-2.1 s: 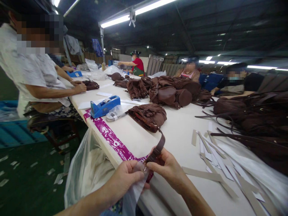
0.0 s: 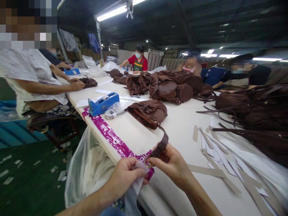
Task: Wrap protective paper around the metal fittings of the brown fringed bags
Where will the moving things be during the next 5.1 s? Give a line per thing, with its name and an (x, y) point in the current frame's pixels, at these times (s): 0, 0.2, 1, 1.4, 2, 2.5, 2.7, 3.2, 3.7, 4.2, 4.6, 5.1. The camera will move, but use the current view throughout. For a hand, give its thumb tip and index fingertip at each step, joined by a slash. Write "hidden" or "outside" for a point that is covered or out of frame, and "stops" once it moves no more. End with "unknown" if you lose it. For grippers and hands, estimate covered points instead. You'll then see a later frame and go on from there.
brown fringed bag: (148, 113) (148, 113) (146, 111) (145, 108) (156, 114) (155, 115) (154, 116) (155, 116) (153, 118) (149, 119) stops
translucent protective sleeve: (134, 191) (133, 191) (133, 185) (105, 150) (138, 158) (138, 163) (138, 163) (145, 165) (147, 177) (145, 205) (148, 208) (148, 206)
left hand: (148, 171)/(143, 172) (147, 168)/(142, 169) (148, 162)/(148, 168) (151, 130)/(147, 130) (162, 145)/(155, 145) (163, 148)/(156, 147) (163, 148)/(157, 147) (166, 150)/(163, 149) (165, 161)/(160, 158) (162, 187)/(167, 184) (162, 181)/(168, 172) (161, 179)/(160, 166)
right hand: (149, 159)/(152, 150) (150, 158)/(154, 151) (157, 153)/(160, 149) (178, 132)/(176, 130) (179, 134)/(178, 131) (175, 137)/(177, 132) (174, 138)/(176, 133) (171, 142)/(171, 135) (163, 156)/(166, 154) (165, 164)/(168, 167) (158, 169)/(163, 170) (164, 170)/(162, 171)

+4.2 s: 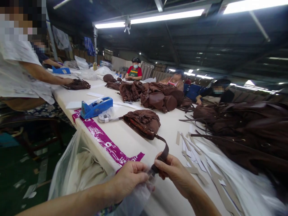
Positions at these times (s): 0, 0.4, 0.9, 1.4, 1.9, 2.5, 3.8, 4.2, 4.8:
brown fringed bag: (142, 123) (142, 123) (142, 123) (143, 122) (143, 122) (142, 121) (142, 119) (142, 119) (142, 117)
translucent protective sleeve: (137, 197) (140, 200) (140, 200) (146, 197) (150, 193) (151, 173) (149, 162) (152, 164) (165, 166)
left hand: (153, 179)/(156, 178) (152, 175)/(157, 169) (151, 174)/(150, 165) (154, 172)/(153, 169) (159, 166)/(159, 162) (160, 141)/(160, 147) (156, 145)/(161, 146) (158, 143)/(163, 144) (163, 138)/(168, 142)
right hand: (155, 161)/(157, 165) (149, 165)/(152, 167) (154, 165)/(152, 168) (156, 180)/(159, 190) (159, 177)/(164, 187) (158, 158)/(161, 166) (157, 133)/(160, 135) (157, 130)/(160, 133) (167, 168)/(162, 172)

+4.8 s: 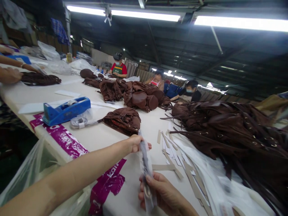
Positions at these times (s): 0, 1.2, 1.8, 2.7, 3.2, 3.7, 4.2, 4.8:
brown fringed bag: (123, 121) (125, 120) (125, 123) (129, 128) (129, 127) (128, 126) (127, 129) (128, 130)
translucent protective sleeve: (146, 171) (168, 149) (150, 135) (152, 144) (148, 138) (151, 142) (157, 155) (160, 161)
cardboard paper strip: (163, 167) (163, 167) (163, 167) (163, 167) (163, 167) (157, 163) (164, 176) (161, 174)
left hand: (145, 141)/(150, 144) (154, 139)/(155, 144) (152, 135)/(149, 143) (148, 141)/(151, 145) (149, 138)/(148, 142) (147, 142)/(148, 145) (151, 154)/(152, 155) (154, 160)/(155, 159)
right hand: (147, 177)/(143, 180) (168, 148)/(166, 142) (149, 139)/(145, 131) (155, 149)/(145, 140) (158, 154)/(148, 146) (165, 167)/(162, 167) (159, 168)/(163, 179) (157, 159)/(157, 165)

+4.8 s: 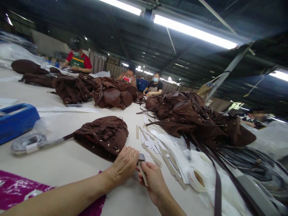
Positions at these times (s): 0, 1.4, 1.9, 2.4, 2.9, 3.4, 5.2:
brown fringed bag: (103, 136) (104, 136) (103, 135) (103, 135) (104, 136) (104, 136) (115, 134)
translucent protective sleeve: (141, 158) (140, 150) (137, 152) (135, 154) (135, 158) (133, 161) (137, 160)
cardboard paper strip: (144, 174) (140, 160) (137, 154) (139, 159) (137, 156) (134, 160) (135, 159)
left hand: (136, 160)/(136, 159) (136, 155)/(136, 160) (133, 153)/(132, 155) (133, 155)/(132, 156) (133, 160)/(134, 161) (132, 160)/(134, 161) (136, 155)/(131, 158)
right hand: (138, 159)/(139, 164) (140, 152)/(136, 155) (138, 160)/(141, 161) (140, 164)/(138, 159) (138, 156)/(136, 157) (137, 157)/(135, 160) (164, 161)/(161, 154)

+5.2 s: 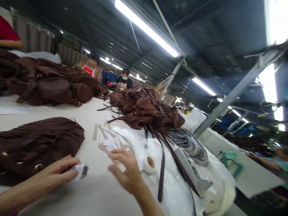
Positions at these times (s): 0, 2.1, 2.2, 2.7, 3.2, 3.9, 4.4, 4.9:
brown fringed bag: (38, 147) (25, 155) (29, 154) (26, 155) (23, 155) (21, 160) (18, 161) (23, 160)
translucent protective sleeve: (80, 172) (88, 160) (90, 160) (93, 160) (92, 160) (95, 162) (93, 169) (94, 169)
cardboard paper strip: (78, 172) (84, 162) (86, 162) (87, 161) (86, 162) (89, 166) (87, 173) (88, 171)
left hand: (78, 168)/(73, 172) (86, 163)/(84, 168) (86, 163)/(84, 168) (86, 162)/(81, 170) (85, 162)/(78, 172) (87, 167)/(84, 174) (85, 175)/(89, 163) (86, 175)/(86, 168)
right hand: (112, 165)/(110, 156) (112, 178)/(112, 183) (102, 173)/(102, 180) (90, 165)/(90, 174) (87, 170)/(89, 171) (90, 168)/(98, 165) (89, 181)/(93, 191) (93, 173)/(95, 191)

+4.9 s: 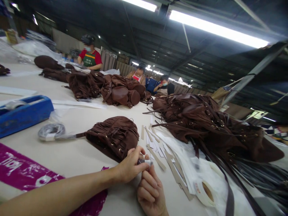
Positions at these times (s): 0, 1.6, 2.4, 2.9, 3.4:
brown fringed bag: (113, 137) (120, 139) (118, 137) (119, 142) (117, 137)
translucent protective sleeve: (146, 163) hidden hidden hidden (140, 152)
left hand: (146, 165)/(145, 159) (96, 139)/(105, 129) (115, 154)/(118, 151) (116, 154)/(116, 157) unknown
right hand: (150, 166)/(153, 183) (131, 162)/(127, 162) (119, 133)/(117, 132) (118, 152)/(113, 152) (111, 137)/(104, 134)

